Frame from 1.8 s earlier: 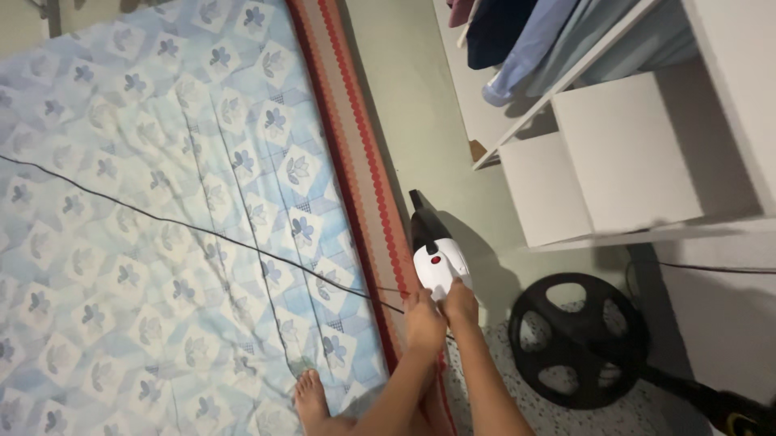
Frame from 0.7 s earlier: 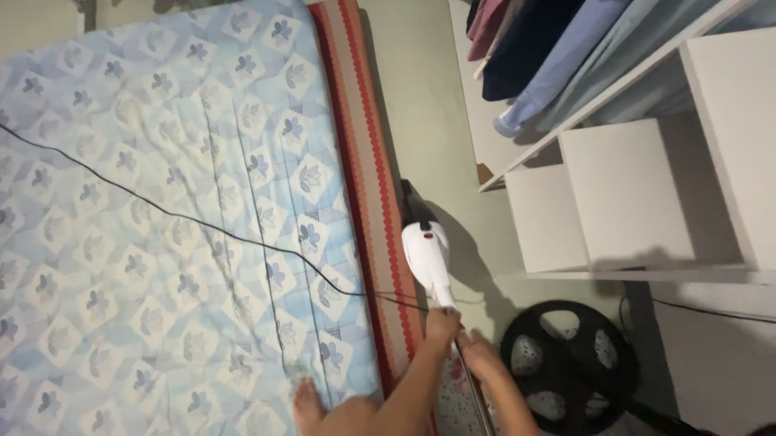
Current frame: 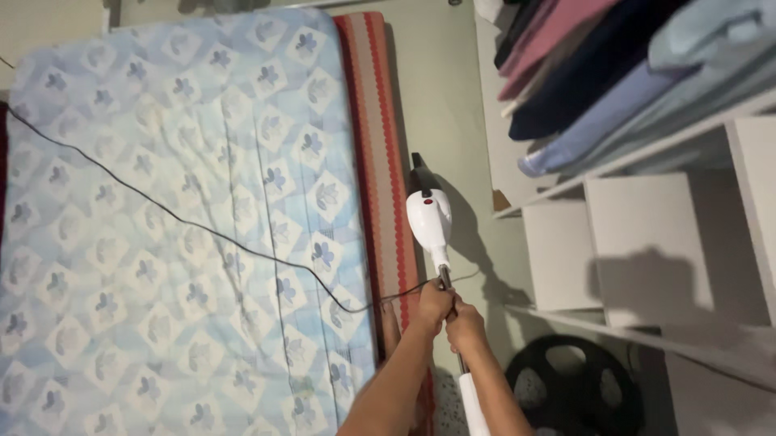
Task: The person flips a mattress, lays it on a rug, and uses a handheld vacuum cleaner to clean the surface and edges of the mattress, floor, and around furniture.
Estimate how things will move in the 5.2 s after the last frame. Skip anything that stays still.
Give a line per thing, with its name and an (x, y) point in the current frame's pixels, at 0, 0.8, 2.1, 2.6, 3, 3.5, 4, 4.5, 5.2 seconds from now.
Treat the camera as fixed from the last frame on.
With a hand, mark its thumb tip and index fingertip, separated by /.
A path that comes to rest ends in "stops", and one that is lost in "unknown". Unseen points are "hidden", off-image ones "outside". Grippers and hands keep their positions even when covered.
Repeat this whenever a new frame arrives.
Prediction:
white stick vacuum cleaner: (430, 223) (409, 138) (410, 0) outside outside (416, 23) (462, 49) (439, 78) (458, 114)
left hand: (452, 291)/(451, 286) (416, 207)/(411, 206) (432, 71)/(429, 77) (426, 62)/(426, 68) (431, 66)/(431, 71) (425, 89)/(425, 92) (440, 124)/(441, 125) (428, 145)/(430, 144) (449, 178)/(452, 178)
right hand: (450, 309)/(446, 296) (427, 207)/(423, 217) (434, 58)/(435, 64) (437, 31)/(438, 36) (463, 33)/(467, 34) (436, 85)/(441, 83) (468, 115)/(475, 114) (444, 148)/(450, 145) (464, 187)/(472, 180)

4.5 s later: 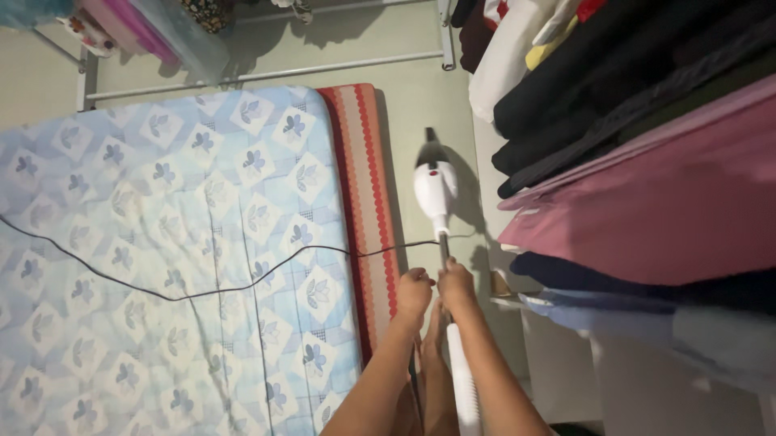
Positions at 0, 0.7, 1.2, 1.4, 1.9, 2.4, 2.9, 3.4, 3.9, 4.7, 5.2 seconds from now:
white stick vacuum cleaner: (435, 194) (456, 242) (451, 270) (424, 276) (434, 333) (433, 411) (416, 389) outside outside (481, 428) (471, 401)
left hand: (424, 276)/(427, 270) (447, 318)/(450, 312) (425, 362)/(428, 351) (415, 384)/(420, 376) (421, 431)/(427, 422) outside outside outside outside outside outside
right hand: (442, 271)/(447, 263) (464, 327)/(472, 312) (456, 351)/(459, 344) (436, 354)/(442, 338) (455, 413)/(462, 389) outside outside outside outside outside outside

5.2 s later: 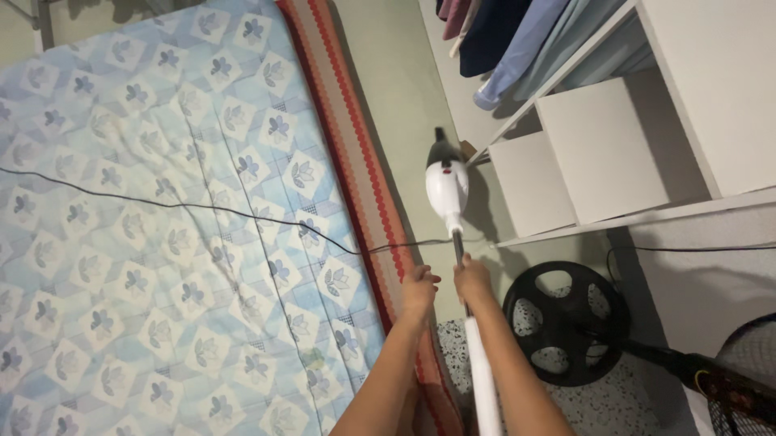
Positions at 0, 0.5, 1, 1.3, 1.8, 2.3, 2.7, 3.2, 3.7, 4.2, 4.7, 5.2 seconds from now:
white stick vacuum cleaner: (447, 191) (426, 203) (385, 138) (374, 93) (359, 44) (340, 23) outside outside (344, 23) (347, 105) (365, 153) (344, 105)
left hand: (428, 276)/(431, 268) (422, 269)/(424, 260) (391, 205)/(398, 205) (380, 158)/(383, 156) (372, 131)/(377, 128) (346, 96)/(350, 90) (304, 71)/(308, 59) (291, 47)/(299, 45) (311, 52)/(320, 50) (291, 95)/(305, 97) (290, 119)/(305, 128) (284, 87)/(287, 100)
right hand: (457, 265)/(464, 256) (440, 278)/(448, 269) (413, 196)/(408, 219) (400, 157)/(403, 156) (379, 100)/(386, 95) (361, 82)/(368, 76) (325, 28)/(334, 28) (320, 33)/(331, 32) (335, 79)/(337, 82) (305, 159)/(303, 167) (301, 187)/(300, 192) (267, 117)/(273, 124)

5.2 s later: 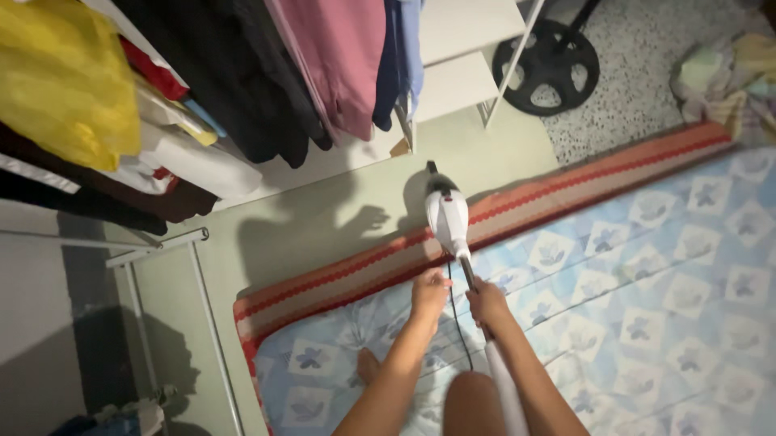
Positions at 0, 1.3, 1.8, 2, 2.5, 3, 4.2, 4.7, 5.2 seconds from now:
white stick vacuum cleaner: (447, 219) (485, 160) (452, 171) (449, 176) (447, 162) (454, 195) (381, 207) (442, 184) (485, 171)
left hand: (440, 274)/(447, 274) (459, 223)/(465, 225) (448, 214)/(452, 213) (453, 211)/(456, 212) (441, 201)/(449, 202) (421, 210)/(427, 216) (340, 222)/(350, 227) (380, 196)/(390, 199) (411, 173)/(420, 175)
right hand: (467, 291)/(469, 289) (477, 234)/(480, 228) (462, 255)/(466, 245) (457, 266)/(462, 248) (429, 244)/(436, 227) (409, 242)/(410, 249) (320, 232)/(320, 236) (378, 216)/(382, 220) (429, 196)/(430, 201)

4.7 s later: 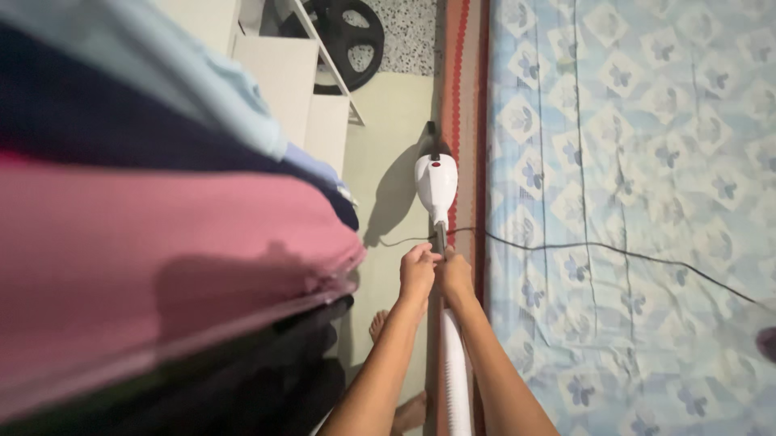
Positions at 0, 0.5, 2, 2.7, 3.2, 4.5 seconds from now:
white stick vacuum cleaner: (436, 185) (439, 138) (409, 181) (415, 283) (395, 242) (388, 281)
left hand: (428, 254)/(431, 245) (416, 211)/(419, 203) (405, 253)/(408, 243) (436, 323)/(438, 311) (403, 316)/(406, 303) (398, 333)/(404, 322)
right hand: (441, 265)/(445, 262) (439, 204)/(442, 205) (435, 265)/(438, 255) (452, 384)/(450, 360) (422, 320)/(422, 314) (415, 372)/(418, 358)

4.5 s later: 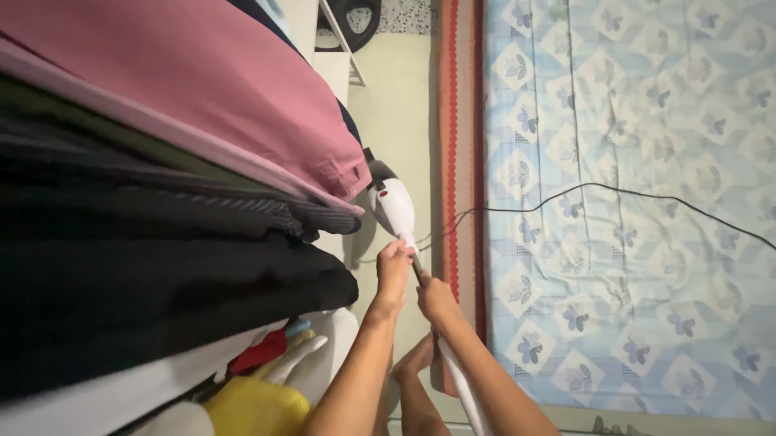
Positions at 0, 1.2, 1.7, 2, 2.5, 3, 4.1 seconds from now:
white stick vacuum cleaner: (393, 208) (440, 283) (437, 273) (441, 243) (453, 183) (447, 122) outside
left hand: (403, 249)/(408, 242) (428, 308)/(431, 297) (416, 307)/(421, 296) (421, 290)/(428, 282) (425, 250)/(428, 240) (434, 186)/(437, 179) (410, 4)/(410, 1)
right hand: (419, 287)/(422, 277) (462, 378)/(460, 376) (445, 355)/(448, 349) (451, 315)/(453, 314) (472, 256)/(468, 254) (469, 191)/(469, 187) (456, 13)/(455, 22)

